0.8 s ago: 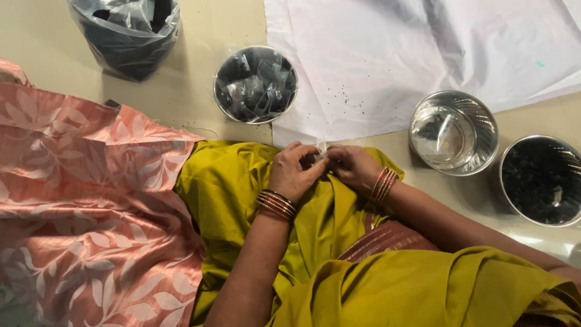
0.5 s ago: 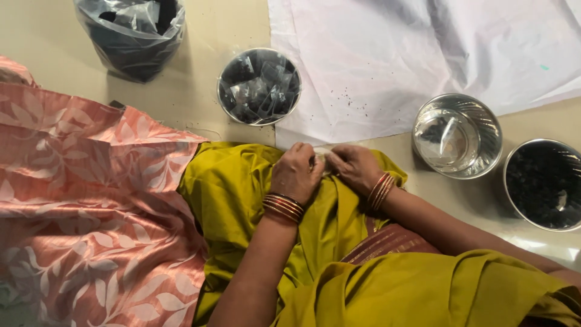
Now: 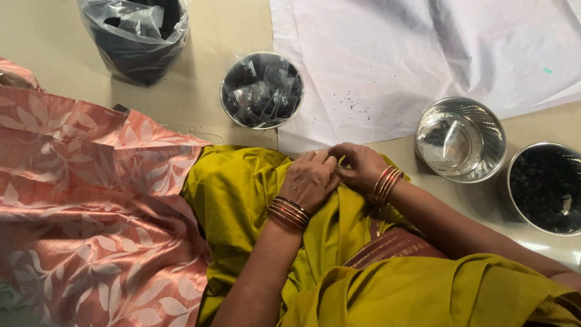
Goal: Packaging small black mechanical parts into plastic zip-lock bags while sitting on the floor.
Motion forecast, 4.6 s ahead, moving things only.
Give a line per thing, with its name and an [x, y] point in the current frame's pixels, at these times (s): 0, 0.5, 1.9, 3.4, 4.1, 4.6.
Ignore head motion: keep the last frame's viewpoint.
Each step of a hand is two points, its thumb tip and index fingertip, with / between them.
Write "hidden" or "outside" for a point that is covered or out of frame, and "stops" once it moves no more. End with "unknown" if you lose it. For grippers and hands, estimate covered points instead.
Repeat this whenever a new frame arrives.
small clear zip-lock bag: [340, 163] [338, 159] [329, 174] [308, 163] [301, 162] [303, 157]
handful of small black parts: hidden hidden hidden [579, 199] [399, 95] [351, 85]
left hand: [338, 173]/[332, 164] [349, 192]/[331, 145] [326, 179]/[332, 163] [308, 170]/[304, 158] [305, 167]/[300, 156] [306, 163]/[303, 153]
right hand: [335, 170]/[331, 154] [332, 169]/[328, 160] [332, 179]/[328, 165] [577, 196]/[576, 190] [406, 92]/[401, 88] [383, 96]/[381, 90]

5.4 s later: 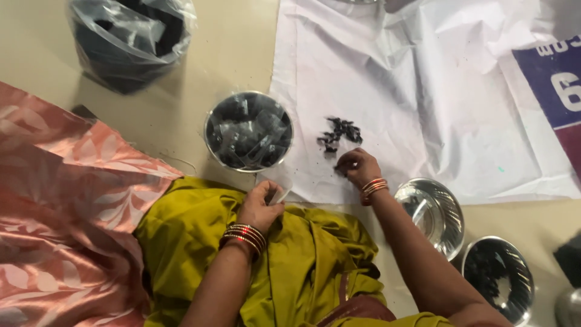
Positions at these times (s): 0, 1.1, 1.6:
right hand: [345, 165]/[343, 161] [325, 197]/[321, 189] [343, 152]/[338, 148]

